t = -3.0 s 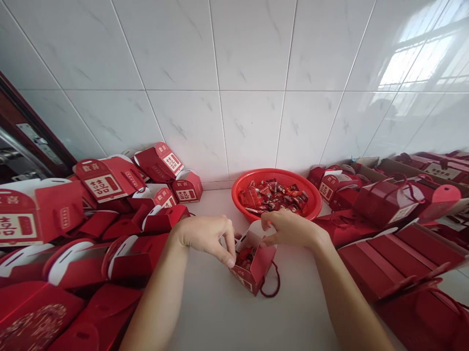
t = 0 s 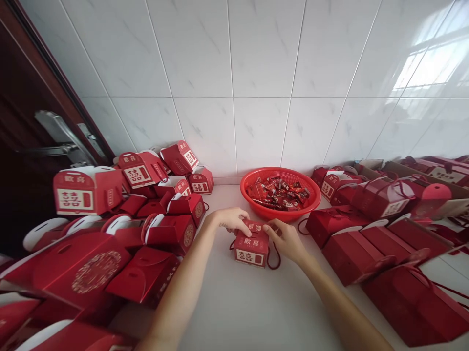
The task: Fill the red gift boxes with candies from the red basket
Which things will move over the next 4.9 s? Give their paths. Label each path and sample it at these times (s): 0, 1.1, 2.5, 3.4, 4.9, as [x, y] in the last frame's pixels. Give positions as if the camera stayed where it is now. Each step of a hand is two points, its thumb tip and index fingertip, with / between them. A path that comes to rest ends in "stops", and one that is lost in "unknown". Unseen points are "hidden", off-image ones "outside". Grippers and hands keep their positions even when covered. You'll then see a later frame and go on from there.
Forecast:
red gift box filled with candies: [252, 246] [257, 248] [258, 247] [258, 248] [264, 246]
left hand: [251, 239]/[248, 229] [256, 240]/[252, 234] [260, 242]/[254, 234] [260, 240]/[254, 233] [271, 225]/[268, 192]
right hand: [264, 225]/[264, 230] [261, 233]/[262, 229] [261, 232]/[264, 229] [261, 232]/[263, 228] [260, 211]/[256, 200]

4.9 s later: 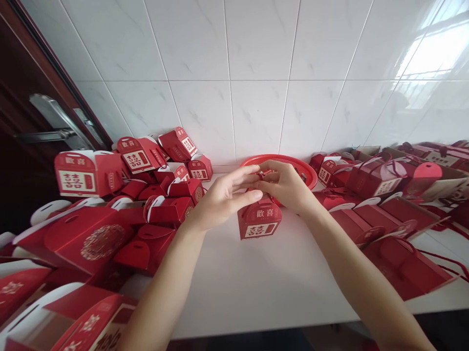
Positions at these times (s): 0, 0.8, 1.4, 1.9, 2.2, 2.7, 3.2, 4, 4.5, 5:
red gift box filled with candies: [259, 214] [268, 213] [269, 221] [272, 219] [309, 196] outside outside [452, 249] [435, 248] [435, 248]
left hand: [265, 192]/[262, 167] [259, 209]/[266, 202] [265, 219]/[266, 216] [269, 197]/[265, 191] [311, 243]/[295, 254] outside [329, 344]/outside [333, 349]/outside [319, 349]/outside [293, 201]/[298, 201]
right hand: [255, 184]/[251, 175] [255, 182]/[253, 177] [273, 197]/[263, 196] [277, 189]/[271, 186] [324, 150]/[321, 142] outside outside [443, 202]/[438, 203] [273, 225]/[269, 225] [239, 230]/[241, 236]

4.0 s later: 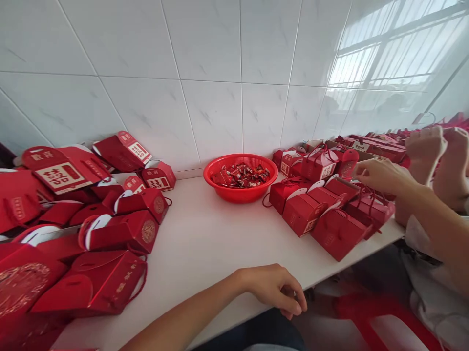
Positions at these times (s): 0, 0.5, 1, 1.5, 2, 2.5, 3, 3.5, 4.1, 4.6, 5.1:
left hand: [300, 316]/[306, 318] [290, 321]/[304, 320] [256, 195]/[261, 195] [231, 190]/[238, 184] [222, 173]/[230, 174] [236, 188]/[244, 187] [237, 180]/[243, 180] [243, 171]/[247, 170] [234, 180]/[237, 181] [239, 179]/[242, 178] [245, 188]/[248, 185]
right hand: [360, 177]/[357, 179] [242, 222]/[238, 223] [211, 235]/[213, 240] [210, 243]/[211, 248] [210, 247]/[211, 250] [210, 250]/[212, 253] [208, 254]/[213, 256] [208, 255]/[212, 256] [209, 251]/[213, 253] stops

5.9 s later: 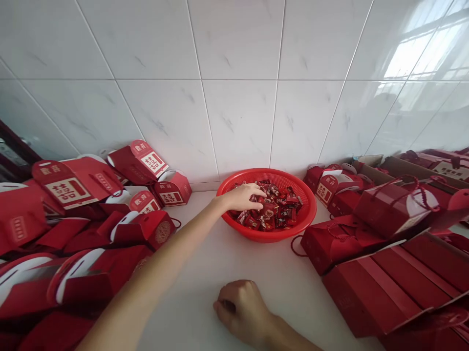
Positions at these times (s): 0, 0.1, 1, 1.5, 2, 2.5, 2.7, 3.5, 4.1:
empty red gift box with cord handles: [144, 228] [144, 228] [144, 228] [144, 228] [155, 227] [241, 289] [238, 290] [243, 274] [242, 275]
red gift box with round gold emblem: [103, 275] [103, 275] [103, 275] [103, 275] [103, 275] [160, 342] [161, 343] [169, 215] [170, 210]
left hand: [262, 207]/[265, 200] [254, 197]/[243, 206] [134, 191]/[113, 198] [116, 227]/[111, 228] [143, 228]/[145, 227] [219, 286]/[220, 304] [219, 290]/[224, 287] [183, 199]/[177, 189] [238, 262]/[249, 270]
right hand: [218, 309]/[221, 317] [219, 307]/[222, 318] [219, 307]/[231, 319] [218, 312]/[230, 322] [222, 302]/[235, 313] [254, 271]/[248, 261] [249, 273]/[245, 267] [258, 270]/[258, 277] [262, 263]/[266, 273]

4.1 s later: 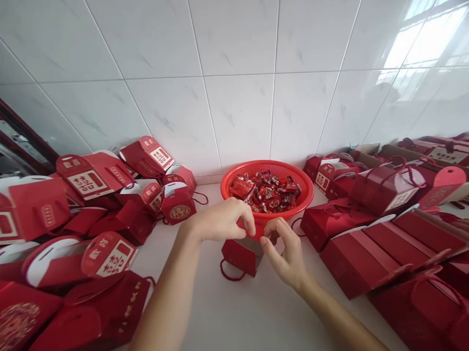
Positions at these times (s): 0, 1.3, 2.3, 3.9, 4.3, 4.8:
empty red gift box with cord handles: [245, 250] [224, 261] [224, 268] stops
left hand: [242, 235]/[252, 242] [234, 226]/[223, 228] [240, 209]/[243, 210] [242, 192]/[247, 191] [262, 198]/[256, 196] [265, 209]/[268, 216]
right hand: [263, 236]/[267, 243] [230, 315]/[223, 288] [277, 187]/[274, 190] [277, 196]/[270, 192] [293, 168]/[291, 169] [287, 171]/[286, 170]

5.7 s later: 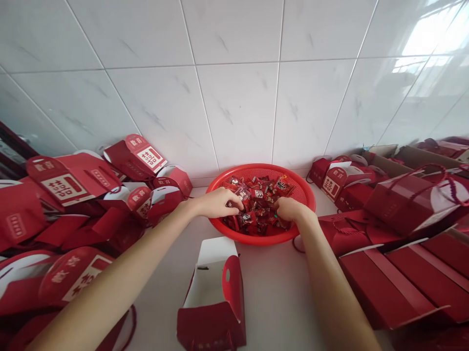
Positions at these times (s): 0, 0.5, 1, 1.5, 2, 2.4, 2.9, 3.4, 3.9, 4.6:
green-wrapped candy: hidden hidden [265, 215] [263, 204] [261, 200] [265, 195] stops
left hand: [238, 211]/[243, 214] [237, 210]/[242, 209] [243, 208]/[244, 204] [241, 210]/[247, 205] [231, 221]/[239, 212] [228, 221]/[237, 214] [230, 223]/[239, 216] [239, 222]/[243, 218] [209, 246]/[208, 251] [212, 258]/[212, 264]
right hand: [282, 216]/[273, 217] [286, 228]/[275, 219] [265, 214]/[266, 216] [264, 193]/[273, 201] [268, 208]/[267, 202] [268, 205]/[272, 204] [273, 206]/[274, 196] stops

